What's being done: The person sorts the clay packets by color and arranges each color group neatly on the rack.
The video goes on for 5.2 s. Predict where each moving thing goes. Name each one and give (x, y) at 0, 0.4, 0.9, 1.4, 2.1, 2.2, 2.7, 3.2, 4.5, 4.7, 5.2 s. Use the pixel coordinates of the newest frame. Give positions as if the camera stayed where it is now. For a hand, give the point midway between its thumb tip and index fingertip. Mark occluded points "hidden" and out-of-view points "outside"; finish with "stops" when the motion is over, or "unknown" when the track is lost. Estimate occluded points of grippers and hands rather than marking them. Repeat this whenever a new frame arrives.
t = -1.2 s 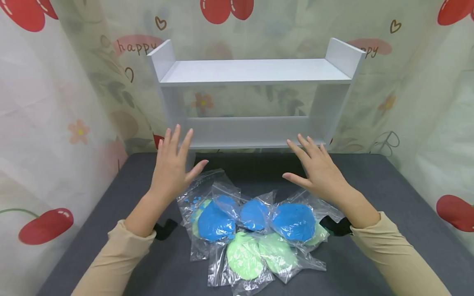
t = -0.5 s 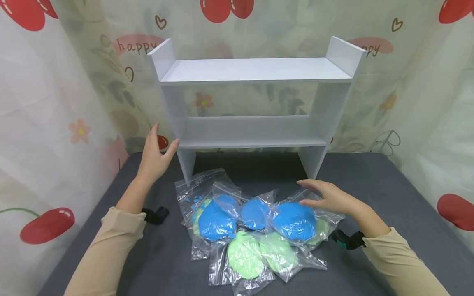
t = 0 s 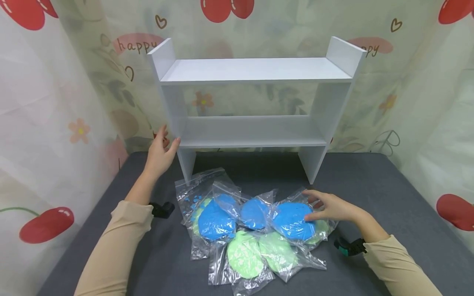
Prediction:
large blue clay packet: (293, 222) (293, 222) (294, 221) (294, 219) (300, 214) (301, 213) (304, 207) (304, 203) (292, 190) (289, 186) (282, 177)
right hand: (302, 203) (298, 210) (298, 210) (297, 208) (303, 203) (305, 201) (308, 196) (310, 191) (300, 181) (298, 177) (292, 169)

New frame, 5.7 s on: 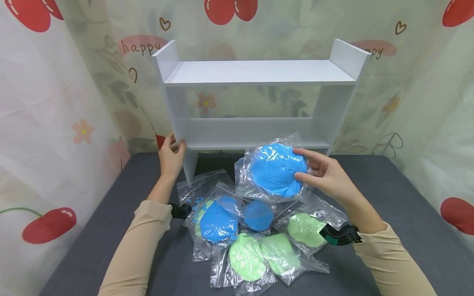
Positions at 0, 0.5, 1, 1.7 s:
large blue clay packet: (278, 170) (272, 157) (265, 143) (255, 109)
right hand: (293, 163) (289, 154) (284, 138) (276, 109)

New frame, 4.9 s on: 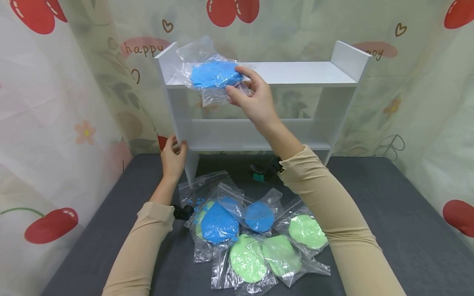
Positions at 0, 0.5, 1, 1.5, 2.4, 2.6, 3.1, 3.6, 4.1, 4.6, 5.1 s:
large blue clay packet: (216, 74) (210, 73) (204, 72) stops
right hand: (231, 80) (227, 85) (220, 85) (214, 85) (230, 96) (233, 103) (237, 130) (245, 155) (249, 172) (254, 184) (257, 192)

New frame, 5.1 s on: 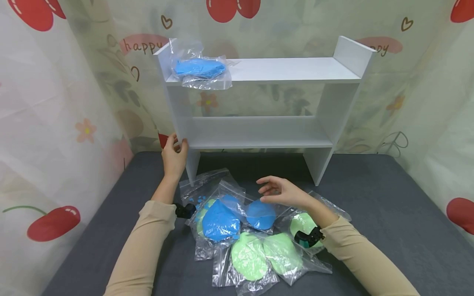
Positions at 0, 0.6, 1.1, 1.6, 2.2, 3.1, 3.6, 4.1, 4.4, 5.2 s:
small blue clay packet: (261, 214) (261, 214) (261, 213) (261, 212) (261, 213) (262, 211) (261, 207) (262, 201) (262, 197) (261, 193)
right hand: (258, 190) (261, 196) (261, 200) (262, 200) (262, 201) (264, 196) (265, 190) (268, 190) (268, 189) (271, 187)

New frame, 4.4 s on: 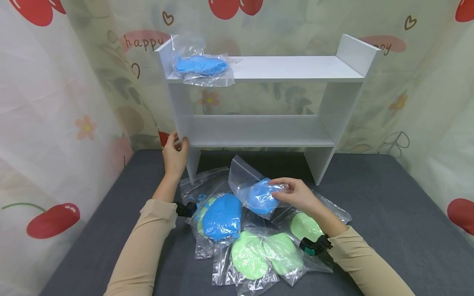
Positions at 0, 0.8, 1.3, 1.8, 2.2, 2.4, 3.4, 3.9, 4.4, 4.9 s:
small blue clay packet: (263, 196) (262, 192) (262, 190) (264, 185) (266, 178) (269, 172) (274, 154) (278, 143) (281, 130) (280, 117)
right hand: (269, 188) (271, 187) (271, 186) (273, 181) (276, 175) (279, 169) (288, 153) (290, 142) (295, 130) (295, 117)

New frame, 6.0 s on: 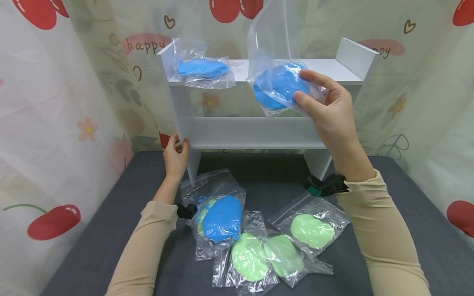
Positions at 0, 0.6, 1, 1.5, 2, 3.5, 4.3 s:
small blue clay packet: (281, 86) (276, 72) (272, 68) (266, 61) (259, 58) (252, 70) (253, 69)
right hand: (294, 87) (289, 72) (283, 68) (277, 61) (268, 57) (253, 66) (264, 63)

